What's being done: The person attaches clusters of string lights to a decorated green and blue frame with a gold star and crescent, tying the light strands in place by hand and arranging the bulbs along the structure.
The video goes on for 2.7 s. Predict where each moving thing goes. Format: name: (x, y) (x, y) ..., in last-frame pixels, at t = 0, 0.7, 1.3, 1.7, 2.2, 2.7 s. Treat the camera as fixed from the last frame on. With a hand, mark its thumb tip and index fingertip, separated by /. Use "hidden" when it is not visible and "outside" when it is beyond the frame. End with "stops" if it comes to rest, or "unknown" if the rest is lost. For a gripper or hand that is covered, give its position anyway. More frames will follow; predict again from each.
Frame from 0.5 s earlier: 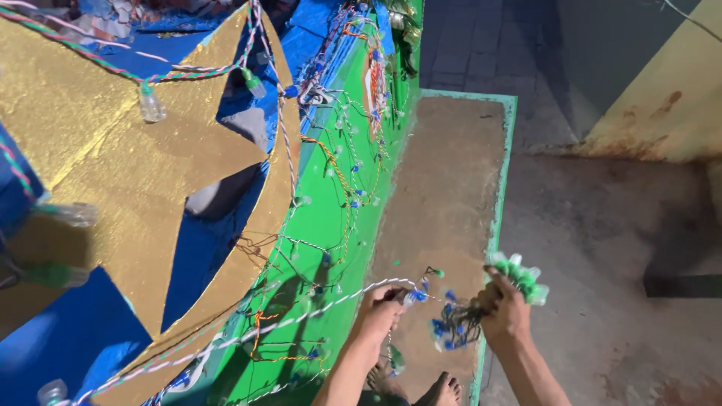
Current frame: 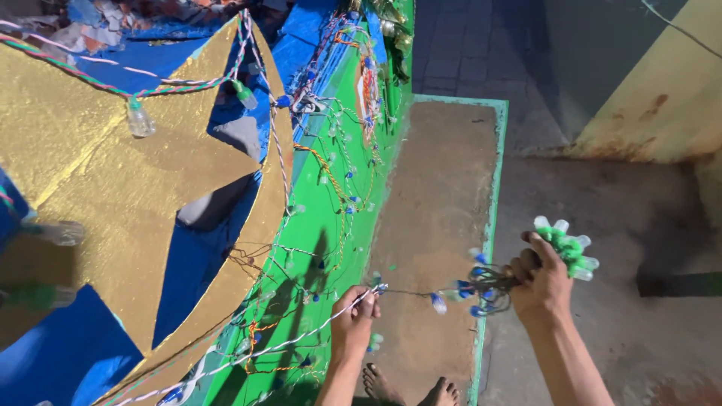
bunch of green and blue string lights: (532, 271) (482, 312) (371, 350) (406, 234) (424, 194) (419, 175)
pink-white twisted light strand with blue bulb: (271, 350) (275, 338) (301, 319) (308, 343) (294, 299) (294, 299)
left hand: (374, 295)/(378, 300) (407, 298)/(384, 266) (454, 281)/(461, 256) (397, 304)/(378, 250) (388, 355)/(391, 347) (383, 189)/(361, 152)
right hand: (531, 236)/(526, 240) (477, 285)/(468, 299) (388, 369)/(388, 373) (392, 228)/(396, 241) (409, 180)/(413, 193) (400, 161)/(397, 162)

